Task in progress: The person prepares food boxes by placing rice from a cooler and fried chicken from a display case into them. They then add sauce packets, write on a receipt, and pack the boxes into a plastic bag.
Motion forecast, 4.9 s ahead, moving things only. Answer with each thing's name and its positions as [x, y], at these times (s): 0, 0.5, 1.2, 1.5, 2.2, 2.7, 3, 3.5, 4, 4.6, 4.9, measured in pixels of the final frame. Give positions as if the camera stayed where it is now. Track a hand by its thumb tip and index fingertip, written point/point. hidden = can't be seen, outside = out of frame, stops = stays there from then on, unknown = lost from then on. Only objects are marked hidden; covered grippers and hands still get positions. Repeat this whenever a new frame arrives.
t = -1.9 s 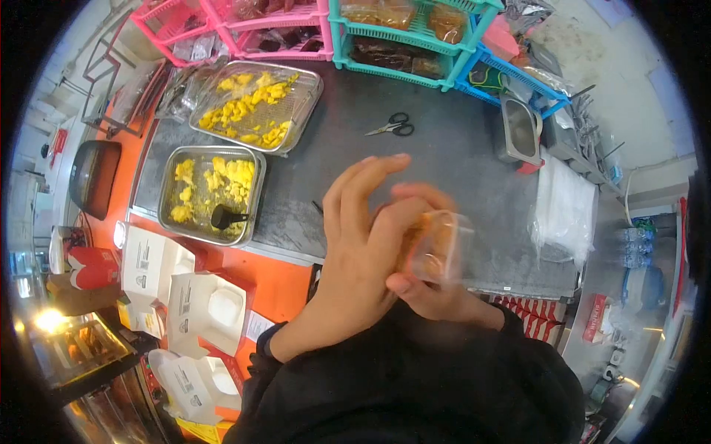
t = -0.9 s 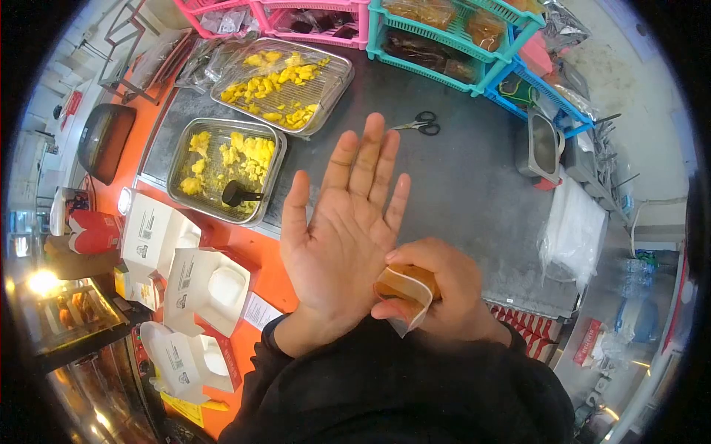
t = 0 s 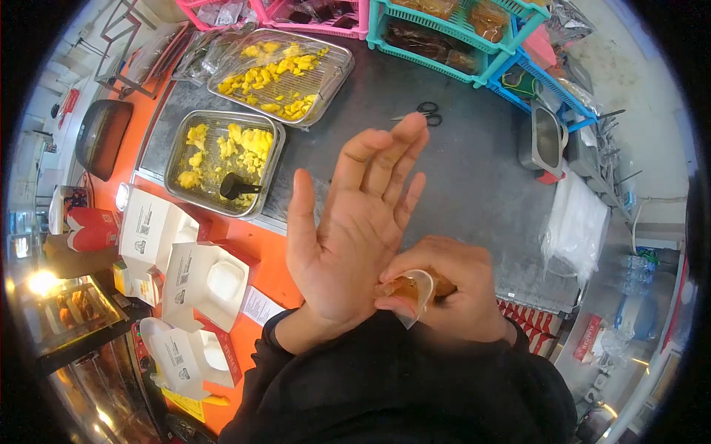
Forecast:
orange sauce packet: [412, 292] [413, 293] [431, 281] [482, 279] [485, 269] [409, 309] [387, 367] [379, 367] [315, 294] [222, 303] [252, 314]
left hand: [286, 170]/[383, 122] [289, 173]/[386, 118] [284, 157]/[351, 100] [250, 143]/[369, 48] [387, 397]/[437, 110] [378, 353]/[375, 349] [354, 411]/[349, 402] [361, 399]/[358, 394] [288, 307]/[284, 304] [193, 306]/[192, 306] [204, 321]/[202, 323]
right hand: [382, 304]/[389, 274] [386, 300]/[391, 276] [390, 308]/[396, 262] [436, 321]/[441, 237] [486, 317]/[484, 197] [409, 385]/[414, 329] [408, 401]/[409, 397] [394, 405]/[395, 406] [344, 311]/[352, 303] [481, 13]/outside [482, 18]/[478, 7]

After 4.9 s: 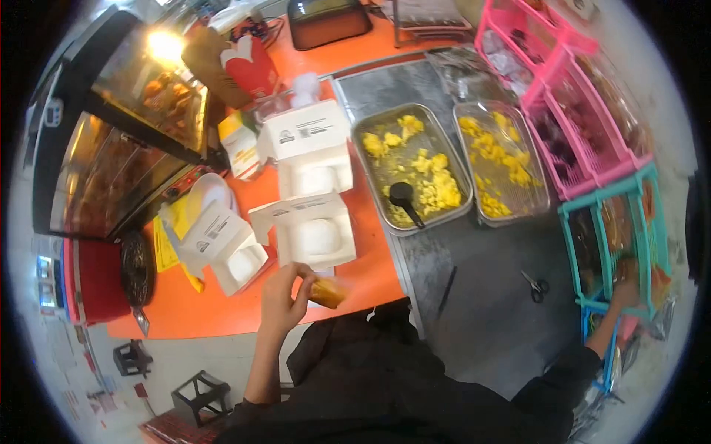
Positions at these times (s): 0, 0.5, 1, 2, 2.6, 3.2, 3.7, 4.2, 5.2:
orange sauce packet: [328, 292] [289, 247] [295, 246] stops
orange sauce packet: hidden hidden hidden [261, 173] [288, 179] stops
yellow-handled knife: [183, 259] [183, 259] [183, 259] [183, 259] [183, 259] [181, 251] [190, 244] [183, 241] [183, 241]
clear plastic glove: hidden hidden hidden [163, 216] [163, 216] [167, 214] [125, 219] [161, 297] [165, 319]
left hand: [308, 274]/[305, 273] [292, 245]/[286, 242] [322, 253]/[315, 240] [198, 277]/[211, 266] [168, 279]/[166, 270] [167, 218]/[165, 211] [127, 226]/[125, 222] [163, 312]/[161, 310] [184, 334]/[179, 331]
right hand: [625, 267]/[631, 257] [623, 265]/[635, 265] [626, 276]/[627, 277] [272, 157]/[278, 153] [180, 271]/[177, 266] [189, 277]/[188, 266] [196, 274]/[195, 262] [164, 292]/[164, 278] [154, 297]/[152, 297]

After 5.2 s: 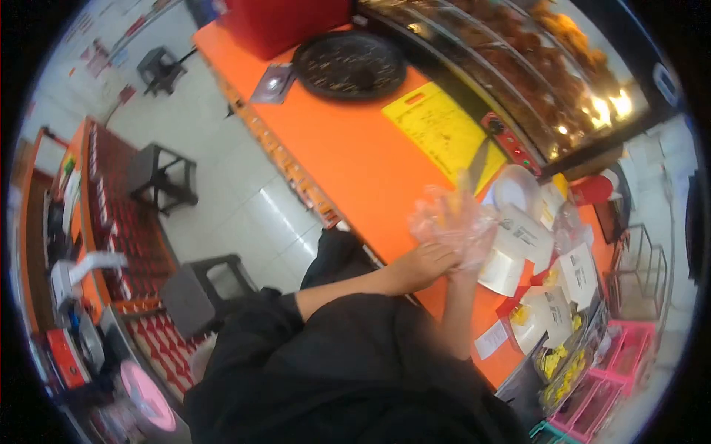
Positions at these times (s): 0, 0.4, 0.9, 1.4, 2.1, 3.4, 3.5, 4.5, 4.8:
clear plastic glove: [453, 225] [469, 190] [579, 133] [553, 99] [581, 105] [531, 50] [530, 47] [556, 82] [590, 127]
sliding glass display case door: [533, 67] [533, 67] [562, 74] outside stops
left hand: [450, 268]/[456, 261] [451, 240]/[458, 234] [313, 149]/[308, 130] [321, 156]/[284, 157] [324, 152]/[293, 140] [329, 151]/[298, 135] stops
right hand: [500, 215]/[467, 186] [510, 173]/[489, 150] [588, 118]/[598, 128] [549, 86]/[549, 79] [583, 98]/[586, 98] [515, 43]/[515, 29] [512, 36]/[516, 25] [545, 65]/[550, 65] [582, 123]/[583, 110]

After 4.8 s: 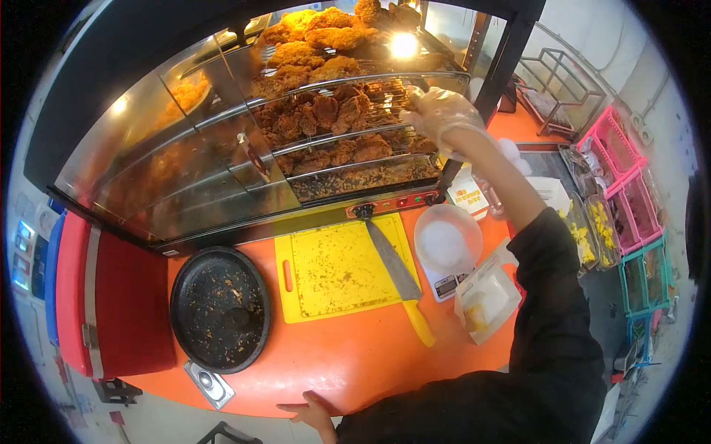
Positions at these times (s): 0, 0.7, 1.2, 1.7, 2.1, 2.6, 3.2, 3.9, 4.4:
clear plastic glove: [444, 114] [351, 132] [409, 127] [489, 264] [527, 307] [461, 223] [407, 143] [395, 152] [334, 163]
fried chicken piece: hidden hidden [382, 102] [456, 234] [508, 292] hidden hidden hidden [499, 288]
right hand: [433, 122]/[416, 102] [317, 111]/[323, 107] [394, 78]/[390, 89] [503, 224]/[483, 211] [521, 290]/[517, 294] [445, 207]/[436, 193] [386, 131]/[383, 132] [385, 136]/[386, 137] [311, 161]/[319, 159]

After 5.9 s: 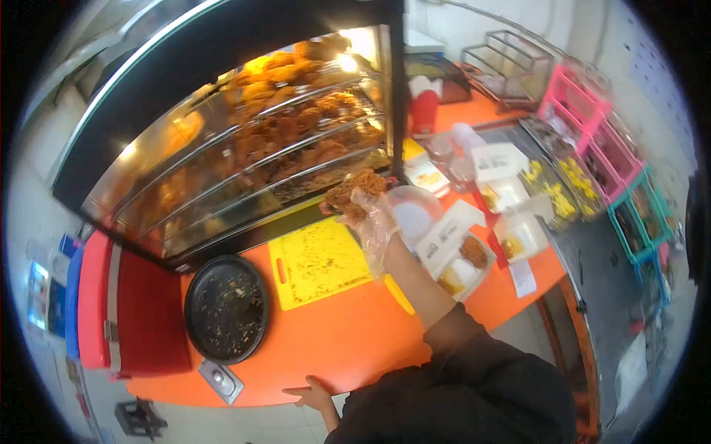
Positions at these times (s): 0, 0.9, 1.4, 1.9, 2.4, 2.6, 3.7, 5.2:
clear plastic glove: [373, 225] [530, 240] [532, 247] [544, 234] [368, 153] [377, 139] [405, 213] [506, 185]
fried chicken piece: [353, 192] [517, 227] [521, 230] [526, 231] hidden hidden [531, 235] [531, 235]
fried chicken piece: [370, 134] [370, 134] [370, 134] [370, 134] [370, 134] [370, 141] [365, 191] [515, 196]
left hand: [308, 373]/[281, 387] [301, 372]/[278, 389] [301, 371]/[277, 388] [302, 372]/[281, 387] [300, 369]/[281, 386] [299, 368]/[281, 385] [303, 374]/[283, 387] [499, 285]/[490, 272]
right hand: [358, 189]/[360, 177] [529, 225]/[530, 225] [530, 225]/[530, 221] [521, 220]/[524, 218] [347, 145]/[346, 137] [355, 133]/[357, 126] [376, 176]/[362, 176] [511, 185]/[505, 184]

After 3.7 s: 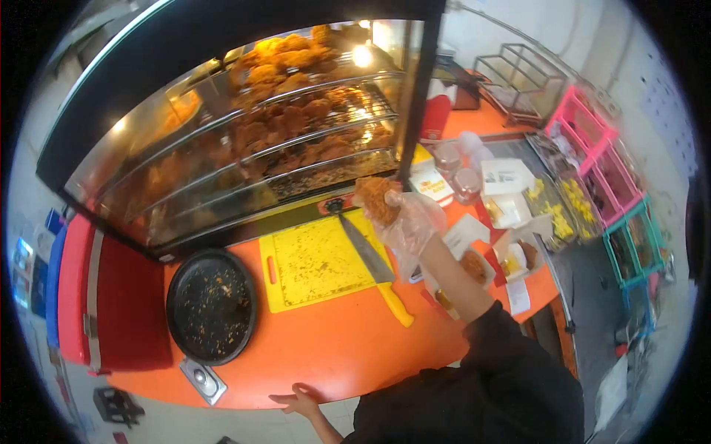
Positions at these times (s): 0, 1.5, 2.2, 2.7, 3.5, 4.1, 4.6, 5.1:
yellow-handled knife: [377, 270] [377, 270] [377, 270] [375, 264] [340, 272] stops
clear plastic glove: [409, 222] [507, 200] [367, 310] [320, 275] [306, 253] [306, 253] hidden hidden
sliding glass display case door: [183, 155] [183, 155] [183, 155] [183, 155] [190, 154] [324, 114] [345, 137] [345, 137]
fried chicken piece: [377, 199] [517, 212] stops
white and red food box: [505, 196] [505, 196] [505, 196] [505, 196] [505, 196] [505, 196] [506, 195] [511, 215]
white and red food box: [520, 251] [520, 251] [520, 251] [520, 251] [520, 251] [520, 251] [520, 251] [500, 270]
left hand: [290, 380]/[268, 391] [500, 305]/[493, 292] [364, 339]/[355, 313] [346, 312]/[323, 290] [273, 164]/[247, 155] [386, 140]/[381, 127] [496, 256]/[486, 255] [507, 284]/[503, 284]
right hand: [390, 184]/[373, 181] [514, 201]/[509, 200] [360, 313]/[353, 291] [389, 305]/[393, 283] [414, 332]/[405, 320] [570, 241]/[566, 239] [522, 216]/[521, 214] [526, 238]/[526, 235]

